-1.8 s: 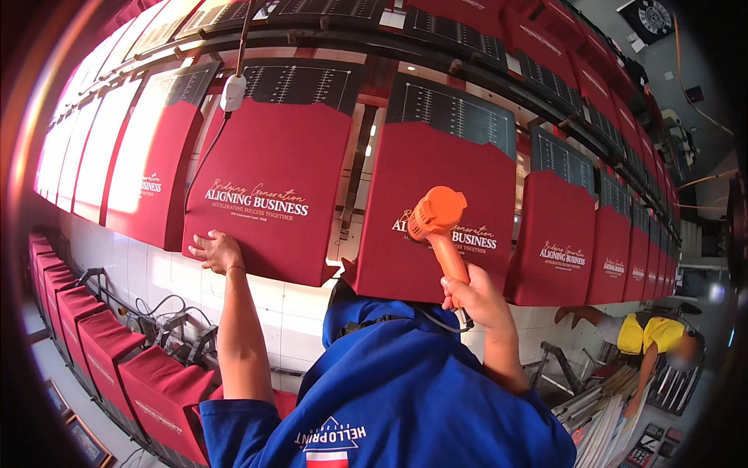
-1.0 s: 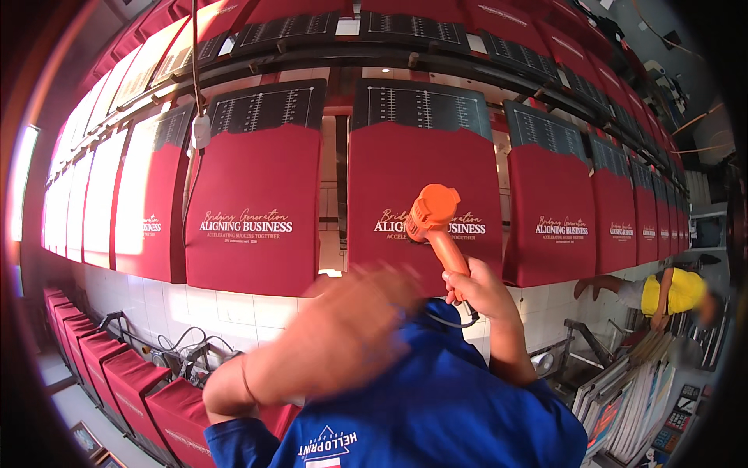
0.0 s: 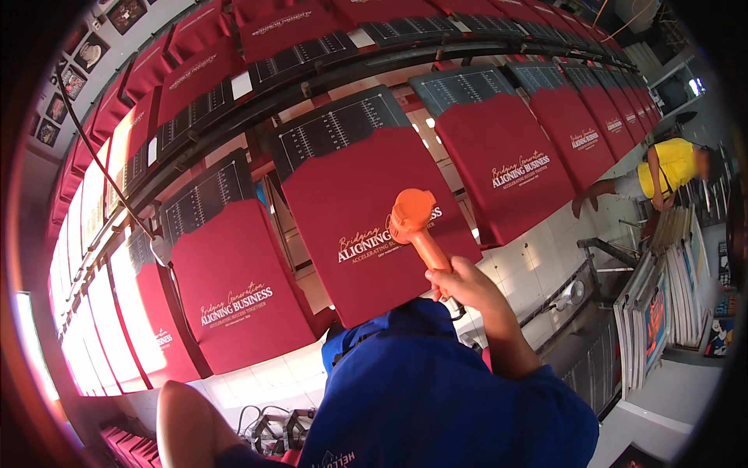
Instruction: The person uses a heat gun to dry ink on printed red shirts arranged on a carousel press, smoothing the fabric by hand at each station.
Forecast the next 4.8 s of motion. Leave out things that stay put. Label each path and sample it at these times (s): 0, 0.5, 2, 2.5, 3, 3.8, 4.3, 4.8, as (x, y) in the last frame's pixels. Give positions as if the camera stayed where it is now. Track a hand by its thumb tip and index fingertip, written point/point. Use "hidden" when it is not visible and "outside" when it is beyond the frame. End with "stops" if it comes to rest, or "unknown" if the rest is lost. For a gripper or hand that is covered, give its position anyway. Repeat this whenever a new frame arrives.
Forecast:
orange heat gun: (417, 229) (429, 220) (459, 209) (441, 220) (358, 271) (250, 298) (243, 296) (241, 297)
power cord with white socket: (160, 250) (160, 250) (160, 250) (160, 250) (165, 245) (93, 355) (106, 323) (98, 316)
left hand: (372, 425)/(400, 384) (333, 233)/(320, 217) (373, 258)/(356, 235) (381, 289)/(367, 265) (189, 292)/(167, 294) (131, 390)/(133, 392) (140, 362)/(142, 363) (152, 350)/(143, 349)
right hand: (428, 272)/(433, 278) (438, 263)/(438, 265) (459, 250)/(457, 251) (451, 254)/(448, 256) (375, 312)/(370, 302) (251, 333)/(261, 327) (244, 329)/(251, 326) (243, 329)/(251, 327)

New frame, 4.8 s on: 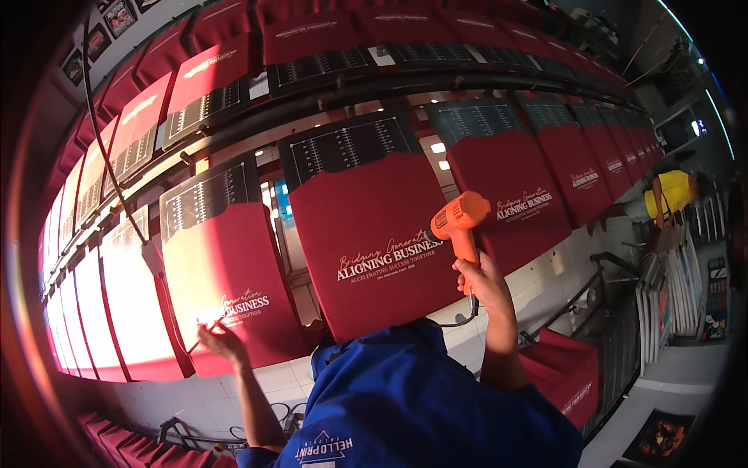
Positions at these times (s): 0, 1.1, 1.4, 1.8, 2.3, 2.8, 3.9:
orange heat gun: (462, 227) (442, 230) (436, 230) (432, 230) (417, 234) (405, 235) (391, 241)
left hand: (213, 323)/(199, 321) (313, 280)/(307, 282) stops
right hand: (459, 260)/(459, 261) (448, 266)/(450, 267) (443, 270)/(445, 267) (437, 272)/(437, 267) (422, 275)/(424, 271) (411, 275)/(414, 271) (398, 283)/(403, 280)

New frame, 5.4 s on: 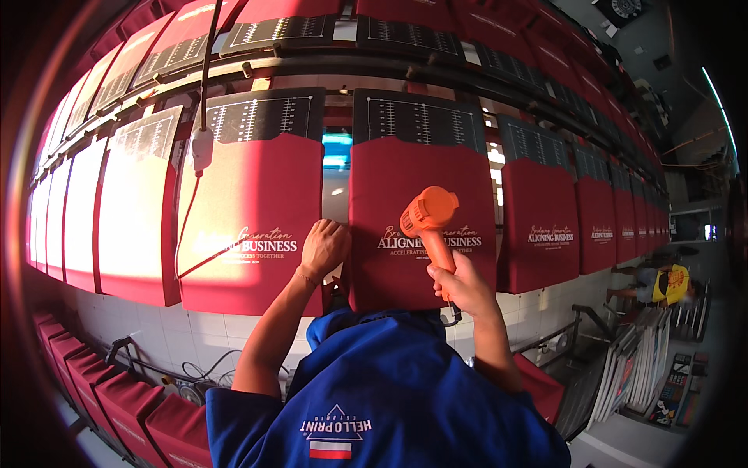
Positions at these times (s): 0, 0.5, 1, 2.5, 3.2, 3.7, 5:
orange heat gun: (430, 223) (415, 227) (414, 221) (435, 243) (456, 245) (471, 246) (506, 251)
left hand: (345, 235)/(345, 233) (346, 234)/(343, 232) (345, 233)/(342, 233) (343, 234)/(342, 233) (370, 215)/(359, 191) (405, 246)/(397, 218) (396, 249)/(386, 220)
right hand: (430, 268)/(430, 265) (417, 272)/(421, 270) (417, 264)/(419, 261) (435, 288)/(438, 287) (453, 286)/(454, 287) (466, 284)/(468, 287) (495, 285)/(495, 284)

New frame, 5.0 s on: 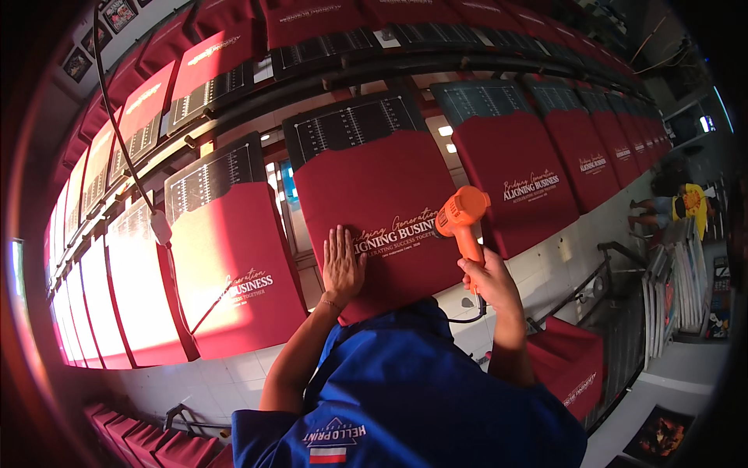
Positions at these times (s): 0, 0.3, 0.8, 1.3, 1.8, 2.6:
orange heat gun: (463, 222) (469, 222) (469, 222) (377, 253) (253, 270) (238, 278)
power cord with white socket: (160, 227) (160, 227) (160, 227) (160, 227) (189, 206) (117, 328)
left hand: (364, 254)/(345, 230) (370, 265)/(353, 241) (379, 282)/(362, 259) (229, 290)/(195, 291) (177, 333)/(167, 326) (151, 368)/(148, 368)
right hand: (462, 261)/(464, 260) (465, 260)/(467, 262) (468, 259)/(468, 256) (394, 293)/(391, 286) (266, 323)/(273, 310) (246, 319)/(254, 323)

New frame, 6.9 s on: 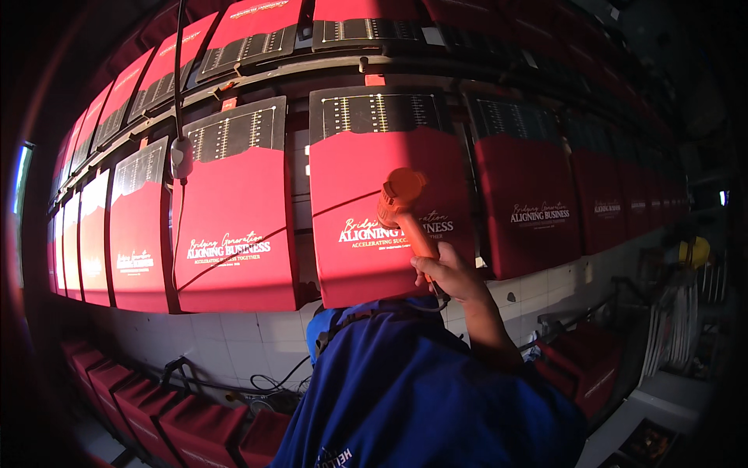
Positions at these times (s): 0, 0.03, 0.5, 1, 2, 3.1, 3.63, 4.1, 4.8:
orange heat gun: (403, 208) (402, 210) (390, 206) (383, 212) (352, 218) (352, 233) (368, 232) (387, 235) (417, 234)
power cord with white socket: (181, 158) (181, 158) (181, 158) (181, 158) (203, 153) (208, 136) (212, 150) (198, 143) (198, 143)
right hand: (414, 259)/(416, 262) (412, 259)/(415, 262) (403, 259)/(406, 260) (389, 266)/(392, 267) (354, 272)/(359, 272) (364, 282)/(370, 281) (374, 290)/(378, 286) (394, 287)/(397, 286) (418, 286)/(419, 282)

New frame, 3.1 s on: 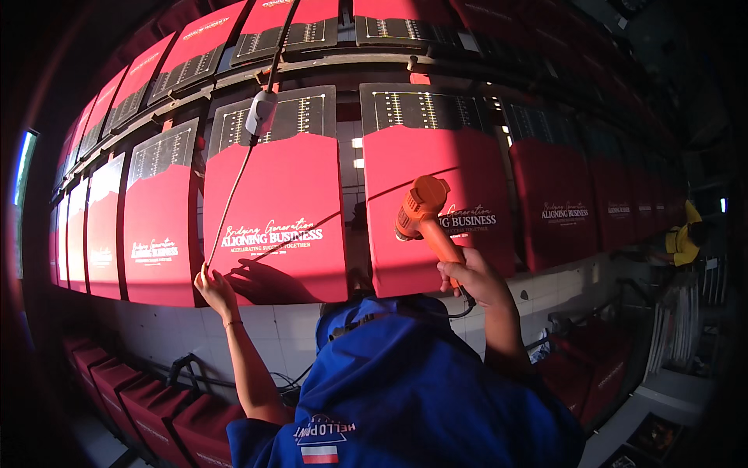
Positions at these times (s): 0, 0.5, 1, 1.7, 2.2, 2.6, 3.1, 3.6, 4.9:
orange heat gun: (425, 218) (438, 218) (456, 221) (479, 221) (495, 221) (504, 222) (513, 222) (523, 225) (315, 250)
power cord with white socket: (262, 113) (278, 125) (275, 112) (275, 112) (275, 112) (275, 112) (275, 112) (275, 112) (92, 264)
left hand: (213, 272)/(203, 263) (233, 273)/(217, 265) (343, 282)/(338, 265) (384, 248)/(372, 222) (418, 218)/(407, 191) (422, 207)/(414, 180) (427, 250)/(427, 221) (420, 220)/(411, 193) (87, 214)/(100, 219)
right hand: (439, 265)/(440, 265) (445, 272)/(445, 269) (463, 270)/(463, 270) (481, 269)/(479, 267) (486, 268)/(487, 269) (494, 265)/(493, 268) (500, 262)/(499, 265) (508, 260)/(506, 261) (329, 298)/(329, 294)

